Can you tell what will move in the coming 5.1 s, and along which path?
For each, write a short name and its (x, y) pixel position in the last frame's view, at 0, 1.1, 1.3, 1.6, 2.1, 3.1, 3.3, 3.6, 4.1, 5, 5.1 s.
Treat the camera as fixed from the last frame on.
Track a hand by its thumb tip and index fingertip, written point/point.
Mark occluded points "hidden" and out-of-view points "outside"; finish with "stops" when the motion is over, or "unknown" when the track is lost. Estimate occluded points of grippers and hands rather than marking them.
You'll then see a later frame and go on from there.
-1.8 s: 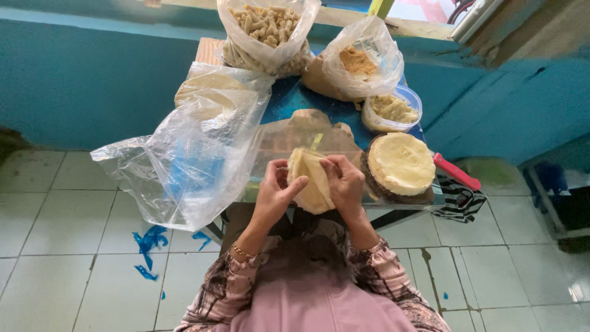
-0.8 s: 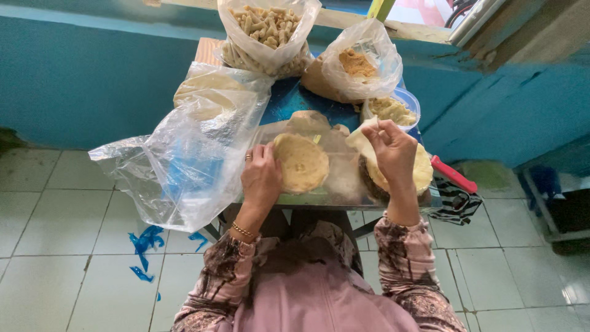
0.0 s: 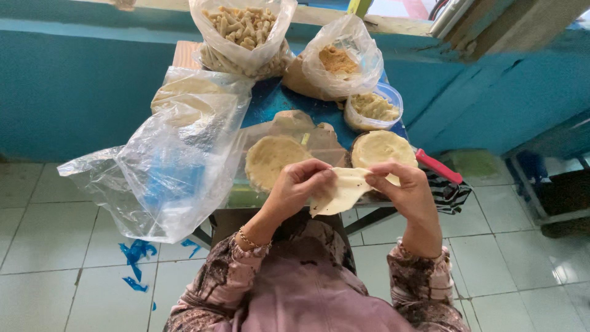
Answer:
stack of round pastry wrappers: (277, 161) (277, 161) (277, 161) (277, 161) (277, 161) (284, 163) (283, 164) (283, 164) (283, 167) (278, 172) (274, 176)
thin round pastry wrapper: (341, 189) (390, 153) (388, 156) (387, 157) (383, 161) stops
left hand: (329, 175)/(335, 175) (370, 163)/(370, 163) (369, 166)/(370, 167) (367, 173)/(369, 173) (300, 172)/(302, 164) (269, 175)/(263, 158) (271, 176)/(263, 158) (272, 176)/(264, 159) (271, 179)/(266, 160) (277, 184)/(274, 167) (274, 181)/(270, 164)
right hand: (369, 179)/(370, 171) (402, 172)/(405, 168) (404, 177)/(405, 172) (405, 183)/(404, 177) (393, 177)/(394, 171) (278, 182)/(282, 173) (281, 179)/(281, 173) (282, 179)/(282, 174) (283, 177)/(285, 174) (280, 174)/(287, 164) (289, 165)/(290, 160)

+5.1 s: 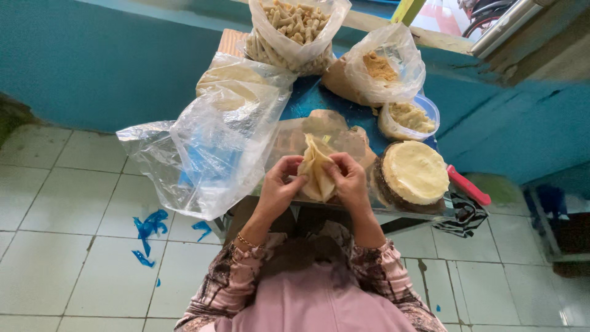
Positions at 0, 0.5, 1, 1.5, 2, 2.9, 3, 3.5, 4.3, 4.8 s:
stack of round pastry wrappers: (311, 171) (313, 160) (314, 160) (310, 156) stops
thin round pastry wrapper: (323, 172) (341, 158) (368, 134) (322, 167) (318, 212) (327, 166) (324, 167) (328, 164) (323, 174) (323, 175)
left hand: (306, 176)/(304, 158) (288, 169)/(290, 139) (288, 170)/(294, 152) (307, 171)/(308, 159) (295, 170)/(335, 168) (309, 185)/(315, 177) (311, 187)/(314, 177) (320, 191)/(314, 186) stops
right hand: (323, 163)/(324, 158) (359, 141)/(361, 140) (394, 119)/(399, 121) (332, 166)/(336, 160) (333, 202)/(340, 185) (334, 152)/(337, 141) (329, 166)/(331, 156) (325, 184)/(326, 182) (328, 187)/(325, 185) (330, 182)/(327, 183)

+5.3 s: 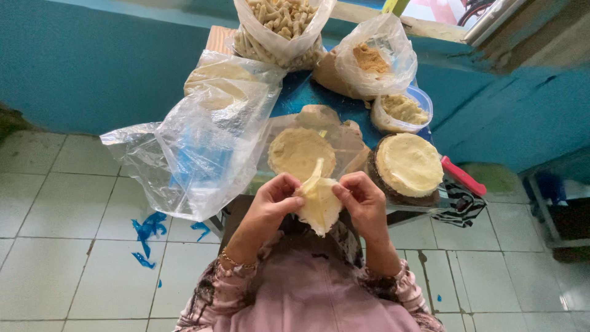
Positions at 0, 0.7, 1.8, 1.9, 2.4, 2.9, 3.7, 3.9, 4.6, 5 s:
thin round pastry wrapper: (319, 201) (320, 218) (339, 206) (341, 203) (349, 192) (355, 194) (409, 160) (413, 161) (427, 124) (415, 145)
thin round pastry wrapper: hidden hidden (309, 204) (307, 202) (296, 192) (290, 195) (289, 207) (291, 207) stops
left hand: (301, 201)/(300, 192) (302, 212)/(305, 200) (289, 200)/(294, 196) (282, 198)/(288, 193) (262, 192)/(265, 187) (256, 188)/(258, 183) (270, 194)/(276, 190) (273, 193)/(278, 189) (274, 192)/(278, 189) (279, 196)/(283, 192)
right hand: (336, 188)/(340, 189) (326, 197)/(328, 191) (349, 185)/(352, 188) (355, 181)/(358, 184) (374, 173)/(375, 175) (385, 172)/(382, 173) (402, 176)/(408, 157) (415, 182)/(413, 171) (441, 136)/(441, 133) (415, 163)/(409, 148)

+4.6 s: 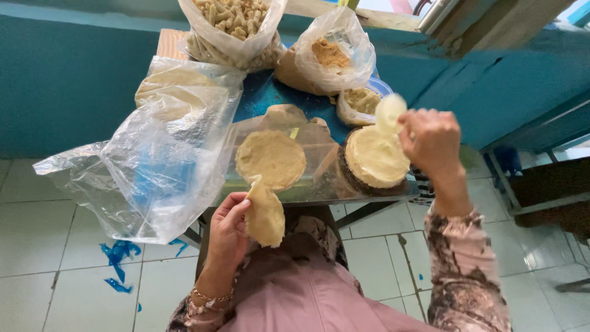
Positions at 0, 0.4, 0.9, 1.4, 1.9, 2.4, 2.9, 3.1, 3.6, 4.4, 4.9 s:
thin round pastry wrapper: (390, 115) (380, 137) (379, 139) (379, 179) (406, 102) (377, 152) stops
thin round pastry wrapper: (265, 214) (267, 214) (267, 216) (321, 227) (333, 119) (318, 158) (309, 162) (320, 187) (315, 201) (297, 206) (295, 204)
left hand: (245, 200)/(249, 195) (250, 204)/(254, 199) (251, 204)/(255, 199) (365, 187)/(359, 158) (391, 117)/(386, 120) (355, 168)/(356, 166) (347, 166)/(348, 162) (359, 155)/(354, 153) (293, 191)/(302, 194) (292, 198)/(294, 195) (292, 212)/(296, 211)
right hand: (404, 126)/(403, 123) (382, 155)/(375, 141) (383, 146)/(385, 148) (391, 151)/(393, 145) (427, 126)/(429, 119) (404, 180)/(397, 166) (405, 184)/(397, 166) (406, 177)/(410, 163) (330, 185)/(327, 182) (299, 195)/(302, 189) (301, 207)/(298, 203)

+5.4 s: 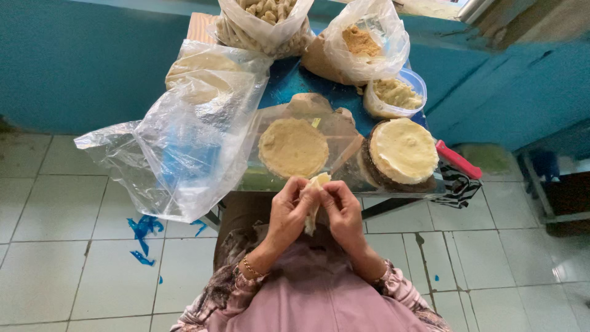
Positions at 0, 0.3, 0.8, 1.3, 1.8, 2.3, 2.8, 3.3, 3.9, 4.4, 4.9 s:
thin round pastry wrapper: hidden hidden hidden hidden hidden hidden (329, 206) (342, 185) (427, 173) (391, 197) (390, 201)
thin round pastry wrapper: (314, 196) (315, 191) (311, 197) (315, 189) (315, 211) (313, 187) (303, 205) (285, 185) (297, 148) (291, 148) (291, 148)
left hand: (310, 190)/(309, 193) (309, 191)/(309, 192) (306, 194)/(305, 188) (310, 196)/(313, 194) (309, 186)/(312, 187) (315, 191)/(314, 188) (299, 182)/(303, 185) (253, 172)/(262, 179) (300, 123)/(285, 106) (371, 192)/(380, 190) (373, 184)/(379, 186)
right hand: (323, 193)/(322, 189) (336, 190)/(323, 185) (317, 199)/(319, 195) (328, 192)/(325, 182) (322, 197)/(324, 194) (336, 186)/(318, 179) (338, 183)/(339, 184) (369, 171)/(366, 174) (432, 144)/(426, 146) (412, 181)/(408, 176) (411, 188)/(405, 183)

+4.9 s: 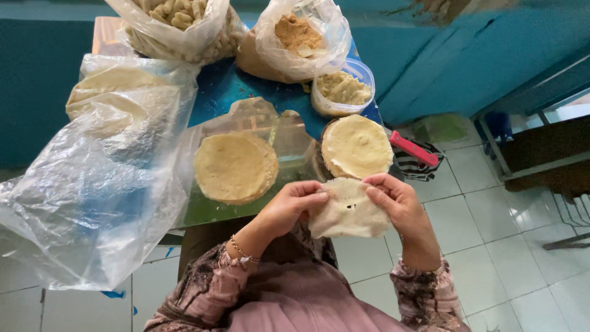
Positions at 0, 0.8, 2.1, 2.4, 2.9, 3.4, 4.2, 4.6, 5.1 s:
thin round pastry wrapper: (348, 208) (359, 146) (358, 148) (358, 148) (358, 148) (358, 148) hidden hidden hidden
thin round pastry wrapper: (233, 166) (233, 166) (231, 162) (231, 162) (309, 203) (338, 203) (361, 142) (361, 147) (361, 148)
left hand: (328, 194)/(335, 195) (339, 161)/(350, 156) (244, 190)/(241, 188) (241, 178)/(236, 177) (288, 197)/(302, 192) (313, 190)/(321, 191) (338, 155)/(344, 153) (333, 156)/(338, 155) (331, 160)/(336, 160)
right hand: (369, 190)/(363, 185) (385, 168)/(379, 157) (268, 192)/(260, 177) (262, 189)/(254, 172) (325, 167)/(314, 170) (360, 176)/(350, 183) (385, 171)/(380, 161) (380, 177)/(377, 168) (376, 175)/(374, 167)

